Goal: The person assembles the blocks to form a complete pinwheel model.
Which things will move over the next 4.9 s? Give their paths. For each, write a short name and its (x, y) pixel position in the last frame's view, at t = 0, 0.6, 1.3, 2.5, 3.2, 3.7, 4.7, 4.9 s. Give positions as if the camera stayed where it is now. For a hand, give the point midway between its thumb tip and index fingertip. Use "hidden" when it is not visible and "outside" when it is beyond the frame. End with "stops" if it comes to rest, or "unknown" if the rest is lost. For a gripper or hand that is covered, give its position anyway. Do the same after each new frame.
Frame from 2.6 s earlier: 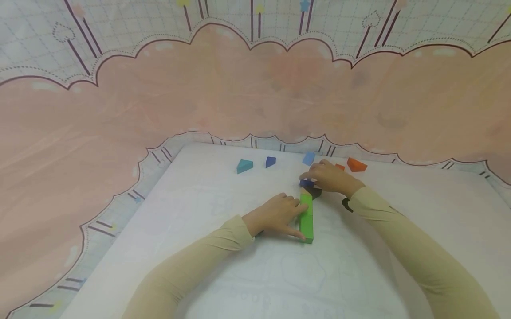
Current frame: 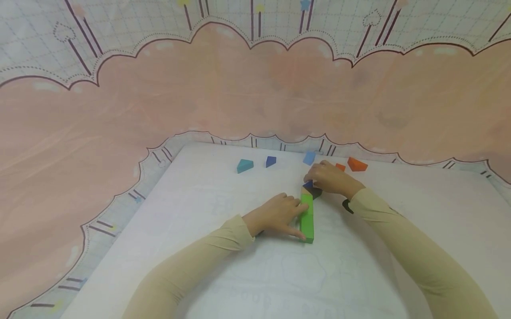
orange wooden block: (358, 164) (358, 164) hidden (353, 174) (339, 174) (325, 175) (313, 173) (310, 174)
orange wooden block: (340, 167) (340, 167) (340, 167) (340, 167) (330, 167) hidden hidden hidden
right hand: (304, 185) (313, 176) (342, 166) (347, 175) (333, 175) (318, 174) (311, 173) (309, 173)

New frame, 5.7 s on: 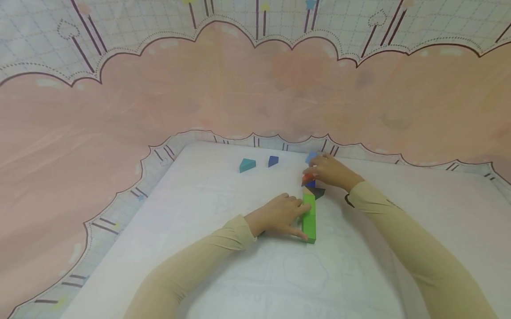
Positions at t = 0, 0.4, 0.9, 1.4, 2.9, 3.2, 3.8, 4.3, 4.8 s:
orange wooden block: hidden hidden hidden hidden (331, 167) (324, 168) (320, 168) stops
right hand: (305, 177) (305, 179) (305, 180) (305, 180) (330, 165) (322, 164) (318, 164) stops

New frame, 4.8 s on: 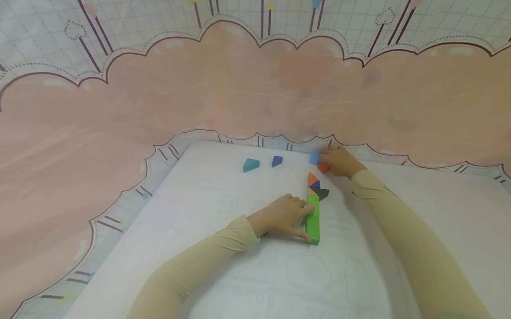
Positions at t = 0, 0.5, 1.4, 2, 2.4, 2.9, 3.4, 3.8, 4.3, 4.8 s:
right hand: (320, 163) (311, 165) (318, 183) (320, 191) (319, 187) (319, 186) (318, 188) (318, 193) (310, 223) (310, 227)

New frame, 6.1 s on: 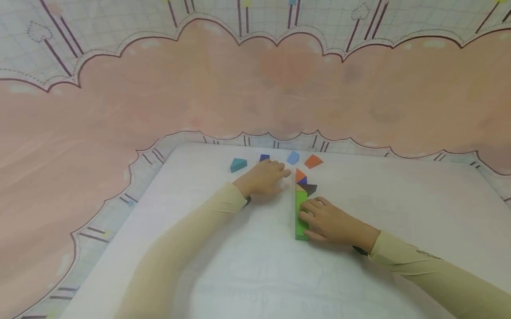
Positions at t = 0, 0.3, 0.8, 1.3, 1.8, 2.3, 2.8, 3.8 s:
light blue wooden block: (293, 158) (293, 158) (294, 159) (293, 161) (288, 166) (285, 172) (281, 174) (274, 176)
left hand: (282, 180) (283, 164) (288, 154) (290, 155) (284, 160) (281, 169) (278, 171) (266, 169)

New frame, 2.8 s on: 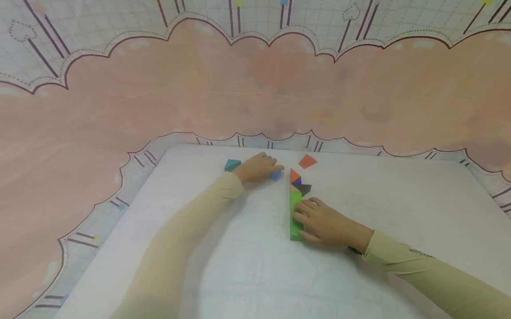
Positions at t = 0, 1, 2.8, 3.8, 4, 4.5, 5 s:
light blue wooden block: (275, 175) (268, 176) (286, 178) stops
left hand: (272, 171) (260, 169) (279, 178) (274, 162) (283, 157) (301, 161) (298, 163)

